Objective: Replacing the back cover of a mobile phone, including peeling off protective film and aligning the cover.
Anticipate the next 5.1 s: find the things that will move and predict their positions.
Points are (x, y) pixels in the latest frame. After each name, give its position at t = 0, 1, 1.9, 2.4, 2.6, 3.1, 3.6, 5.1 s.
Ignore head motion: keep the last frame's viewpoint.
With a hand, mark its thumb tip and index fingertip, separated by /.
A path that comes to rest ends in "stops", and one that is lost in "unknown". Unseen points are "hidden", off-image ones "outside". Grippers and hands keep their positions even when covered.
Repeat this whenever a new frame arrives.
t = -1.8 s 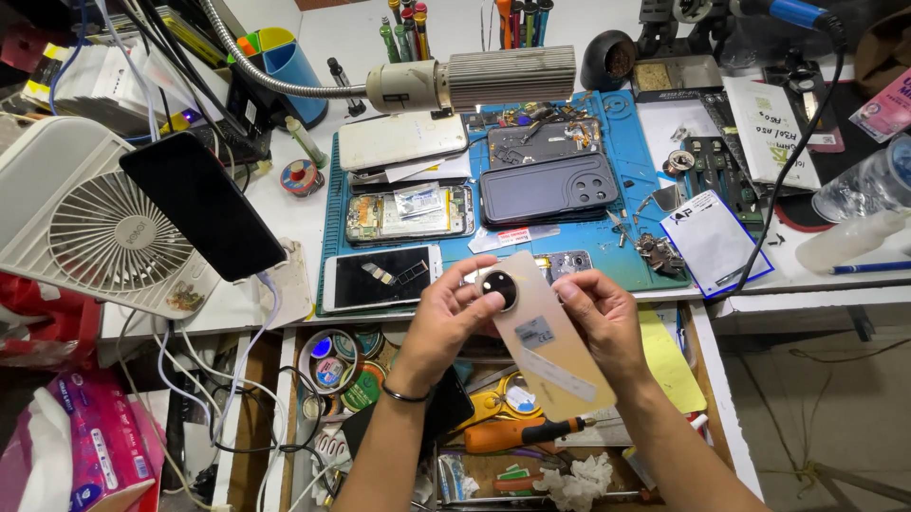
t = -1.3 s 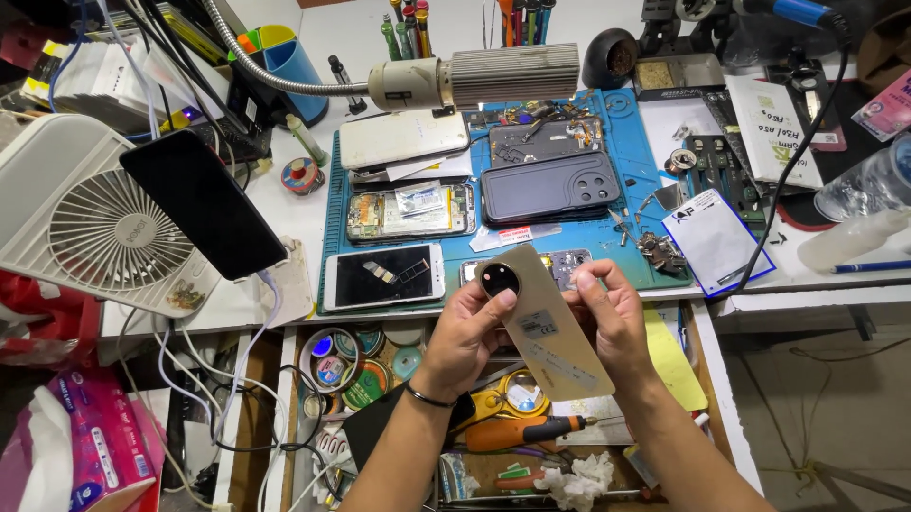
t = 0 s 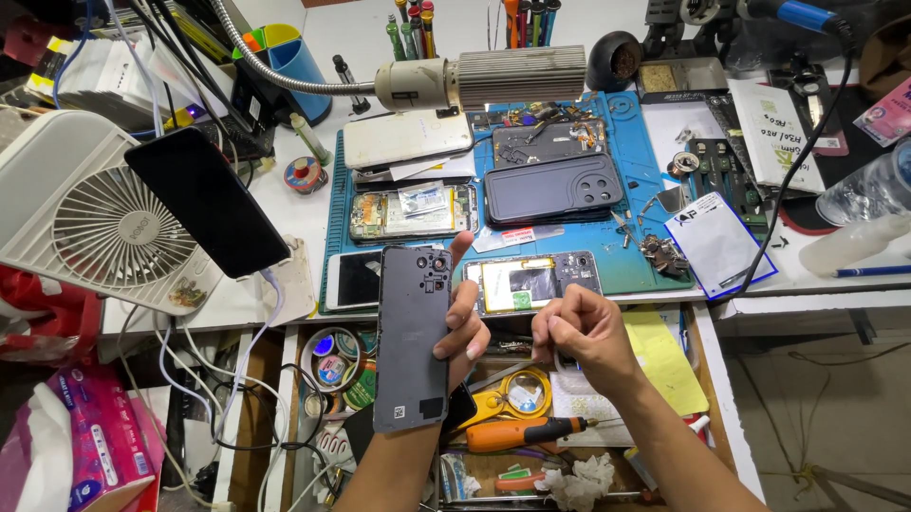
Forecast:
phone back cover, gold outside and dark gray inside: (413, 338) (438, 348) (467, 349) (516, 287) (522, 297) (536, 292) (525, 299) (516, 299)
left hand: (402, 274)/(470, 233) (428, 291)/(479, 243) (485, 311)/(506, 249) (484, 274)/(492, 267) (494, 284)/(497, 277) (501, 290)/(498, 276) (491, 289)/(491, 289) (488, 279)/(476, 261)
right hand: (542, 320)/(576, 334) (494, 369)/(495, 389) (496, 364)/(527, 345) (549, 308)/(588, 305) (554, 303)/(590, 298) (552, 308)/(587, 319) (533, 326)/(570, 337) (538, 316)/(575, 305)

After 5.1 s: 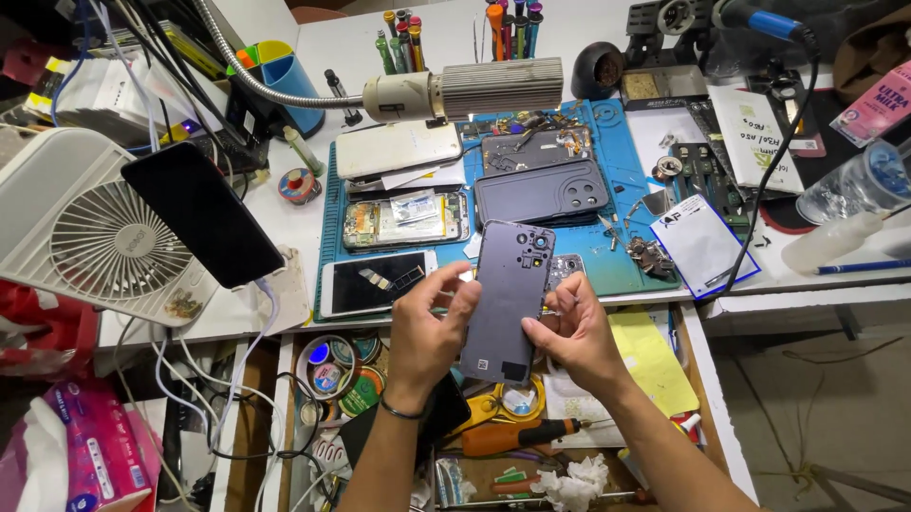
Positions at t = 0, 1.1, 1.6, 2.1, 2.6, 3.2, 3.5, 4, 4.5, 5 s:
phone back cover, gold outside and dark gray inside: (507, 303) (505, 302) (501, 299) (507, 303) (479, 286) (512, 311) (521, 322) (509, 341) (508, 349) (513, 349)
left hand: (478, 283)/(467, 267) (489, 297)/(493, 306) (488, 295)/(490, 306) (495, 299)/(498, 307) (456, 285)/(462, 298) (500, 300)/(500, 309) (495, 297)/(492, 276) (467, 281)/(476, 281) (457, 290)/(469, 294) (462, 288)/(471, 291)
right hand: (529, 320)/(565, 307) (537, 305)/(555, 329) (542, 299)/(555, 322) (537, 305)/(549, 326) (601, 272)/(618, 289) (616, 277)/(609, 277) (545, 300)/(577, 298) (524, 324)/(555, 321) (520, 331)/(550, 327) (526, 325)/(555, 319)

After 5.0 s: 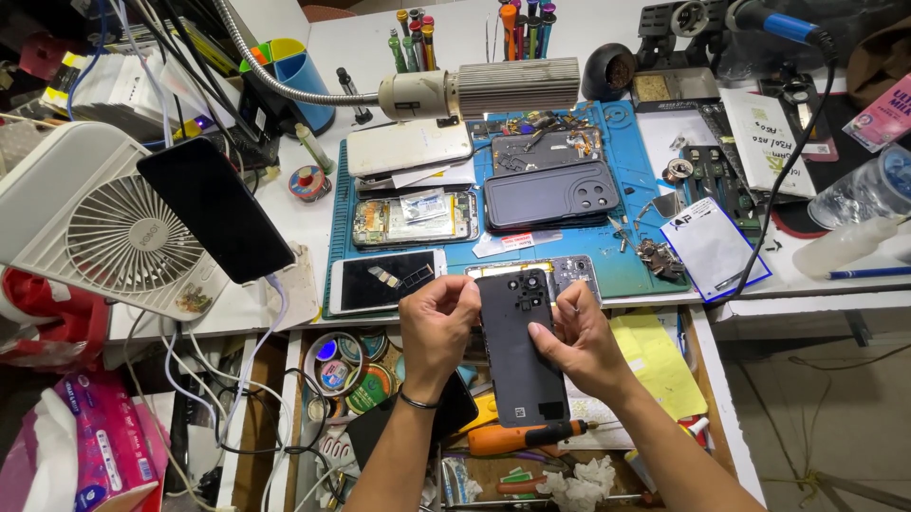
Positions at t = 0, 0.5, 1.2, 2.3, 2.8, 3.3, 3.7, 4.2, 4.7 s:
phone back cover, gold outside and dark gray inside: (522, 348) (528, 356) (527, 349) (568, 291) (637, 264) (601, 282) (573, 295) (578, 291) (534, 339)
teal rubber air blower: hidden hidden hidden hidden hidden (452, 389) (452, 389) (453, 384) (497, 254)
black phone screen panel: (411, 421) (411, 421) (411, 421) (411, 421) (411, 421) (416, 455) (417, 490) stops
left hand: (473, 287)/(482, 290) (480, 287)/(486, 272) (475, 285)/(484, 280) (534, 322)/(526, 297) (511, 368)/(508, 338) (428, 490)/(456, 403) (469, 413)/(443, 357) (467, 406)/(465, 351) (537, 248)/(504, 206)
right hand: (535, 325)/(564, 319) (530, 330)/(561, 320) (540, 322)/(570, 315) (546, 307)/(538, 310) (613, 274)/(593, 251) (586, 294)/(566, 272) (561, 307)/(534, 288) (572, 299)/(546, 276) (517, 347)/(514, 350)

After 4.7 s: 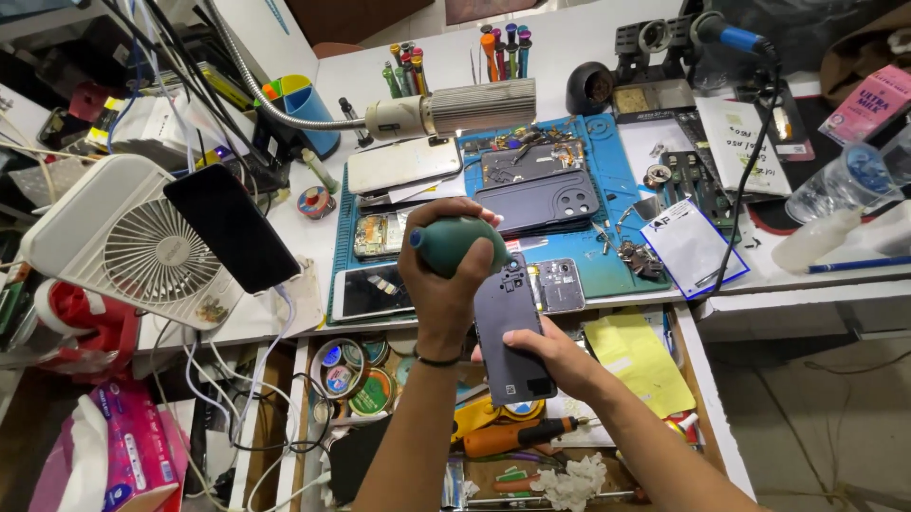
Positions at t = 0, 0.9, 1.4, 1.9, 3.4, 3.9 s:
teal rubber air blower: (461, 247) (476, 242) (479, 263) (471, 262) (479, 243) (487, 268)
left hand: (494, 240)/(467, 206) (501, 220)/(488, 229) (506, 238)/(493, 255) (492, 233)/(480, 249) (503, 220)/(489, 231) (519, 248)/(495, 264)
right hand: (495, 337)/(494, 341) (509, 343)/(507, 345) (509, 343)/(508, 348) (508, 343)/(511, 345) (509, 342)/(513, 344) (509, 333)/(518, 335)

